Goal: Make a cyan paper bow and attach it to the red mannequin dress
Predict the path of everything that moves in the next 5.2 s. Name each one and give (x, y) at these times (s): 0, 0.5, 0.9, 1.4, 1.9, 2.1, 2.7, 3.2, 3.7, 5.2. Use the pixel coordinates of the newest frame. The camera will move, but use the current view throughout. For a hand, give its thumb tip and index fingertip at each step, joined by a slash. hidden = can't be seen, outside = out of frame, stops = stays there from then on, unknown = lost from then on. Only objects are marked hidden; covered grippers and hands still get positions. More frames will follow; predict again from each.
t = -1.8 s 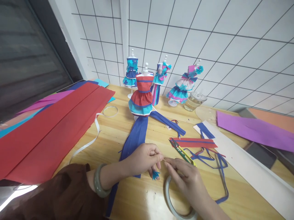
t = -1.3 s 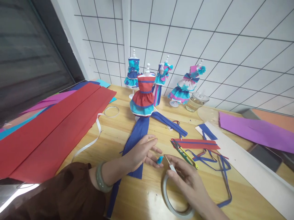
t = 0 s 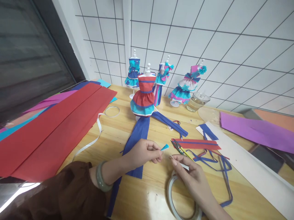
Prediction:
cyan pleated paper bow: (163, 149) (166, 153) (166, 153) (167, 153) (167, 154) (168, 155) (170, 156) (170, 159) (168, 159) (172, 155)
left hand: (165, 153)/(163, 156) (165, 158)/(166, 160) (163, 156)/(164, 166) (164, 157)/(165, 158) (166, 158)/(166, 160) (166, 159)/(167, 160) (168, 162)/(170, 163) (170, 156)/(170, 162) (170, 157)/(168, 162) (167, 158)/(171, 160)
right hand: (172, 161)/(170, 162) (168, 164)/(164, 163) (169, 162)/(165, 165) (169, 161)/(166, 166) (169, 161)/(169, 171) (168, 160)/(169, 171) (169, 159)/(170, 171) (171, 160)/(168, 164) (170, 162)/(167, 164) (171, 159)/(171, 170)

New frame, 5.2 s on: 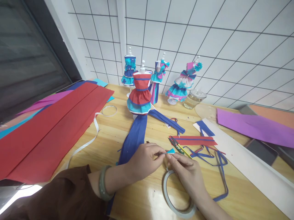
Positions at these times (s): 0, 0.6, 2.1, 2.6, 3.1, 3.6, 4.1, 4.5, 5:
cyan pleated paper bow: (169, 152) (169, 151) (164, 166) (167, 158) (168, 152) (167, 152) (164, 159) stops
roll of white double-sided tape: (179, 193) (180, 194) (181, 198) (180, 196) (180, 195) (180, 195) (180, 198) stops
left hand: (164, 155)/(168, 157) (167, 157)/(168, 158) (162, 165)/(166, 173) (165, 156)/(166, 155) (166, 156)/(167, 159) (165, 154)/(166, 161) (165, 157)/(166, 163) (165, 160)/(167, 168) (166, 157)/(166, 160)
right hand: (168, 156)/(168, 166) (168, 156)/(168, 167) (167, 167)/(164, 174) (168, 159)/(169, 164) (167, 158)/(166, 160) (167, 158)/(165, 164) (168, 158)/(166, 161) (167, 162)/(166, 168) (167, 159)/(167, 165)

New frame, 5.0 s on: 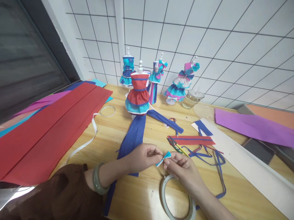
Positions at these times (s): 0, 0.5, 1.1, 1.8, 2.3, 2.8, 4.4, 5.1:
cyan pleated paper bow: (164, 159) (166, 155) (162, 150) (161, 146) (159, 143) (160, 146) (167, 167) (168, 166)
roll of white double-sided tape: (178, 199) (177, 197) (176, 196) (171, 193) (168, 190) stops
yellow-green thread snips: (177, 147) (177, 147) (177, 147) (177, 147) (177, 147) (180, 145) hidden (177, 171)
left hand: (164, 157)/(164, 160) (162, 158)/(165, 163) (159, 154)/(160, 158) (158, 151)/(157, 157) (160, 148)/(160, 151) (162, 150)/(158, 152) (170, 171)/(164, 168) (169, 169)/(165, 169)
right hand: (165, 159)/(165, 165) (165, 158)/(166, 163) (164, 157)/(163, 159) (165, 159)/(163, 160) (167, 158)/(164, 155) (188, 152)/(181, 144) unknown

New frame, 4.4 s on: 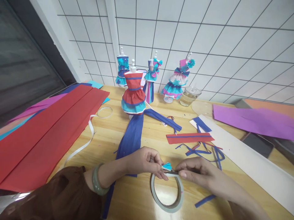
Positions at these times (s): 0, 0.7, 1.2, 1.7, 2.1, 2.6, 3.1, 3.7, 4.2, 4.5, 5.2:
cyan pleated paper bow: (165, 166) (166, 165) (169, 169) (167, 162) (160, 144) (157, 139) (152, 132) (158, 141) (170, 165) (172, 173) (166, 155)
yellow-green thread snips: hidden (173, 169) (174, 173) (173, 174) (180, 146) (189, 150) stops
short white tape piece: hidden hidden (174, 177) (172, 176) (168, 160) (163, 160) (161, 159) (166, 156) (167, 154) (156, 155) hidden
left hand: (167, 170)/(162, 167) (167, 168)/(163, 168) (166, 170)/(164, 172) (166, 163)/(164, 166) (159, 147)/(156, 150) (155, 141)/(154, 146) (151, 135)/(150, 139) (157, 144)/(156, 149) (166, 166)/(164, 172) (166, 174)/(167, 179) (162, 158)/(162, 163)

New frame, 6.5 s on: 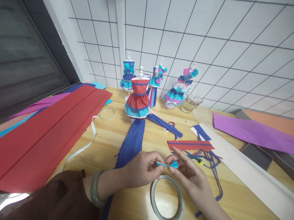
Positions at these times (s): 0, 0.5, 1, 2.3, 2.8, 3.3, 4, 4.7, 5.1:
cyan pleated paper bow: (168, 165) (167, 165) (167, 162) (164, 164) (164, 163) (165, 164) (161, 173) (163, 159) (163, 160)
left hand: (163, 169)/(164, 169) (163, 171)/(164, 165) (163, 162)/(161, 155) (165, 171)/(166, 166) (166, 168)/(165, 164) (167, 171)/(165, 168) (163, 177)/(162, 177) (165, 163)/(163, 163) (165, 163)/(164, 165)
right hand: (173, 168)/(172, 147) (172, 169)/(172, 150) (174, 165)/(174, 148) (172, 164)/(173, 148) (171, 166)/(171, 148) (171, 168)/(169, 151) (168, 167)/(167, 151) (172, 162)/(172, 146) (170, 164)/(171, 147)

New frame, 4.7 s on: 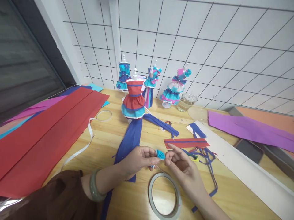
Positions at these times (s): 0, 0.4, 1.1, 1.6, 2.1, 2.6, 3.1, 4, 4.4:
cyan pleated paper bow: (159, 157) (159, 158) (164, 158) (161, 166) (161, 167) (162, 166) (163, 166) (158, 159) (157, 162)
left hand: (161, 161)/(160, 162) (161, 161)/(160, 163) (162, 166)/(163, 161) (163, 169)/(163, 167) (164, 170)/(164, 168) (161, 161)/(160, 161) (163, 168)/(161, 160) (160, 162)/(158, 155) (163, 166)/(160, 162)

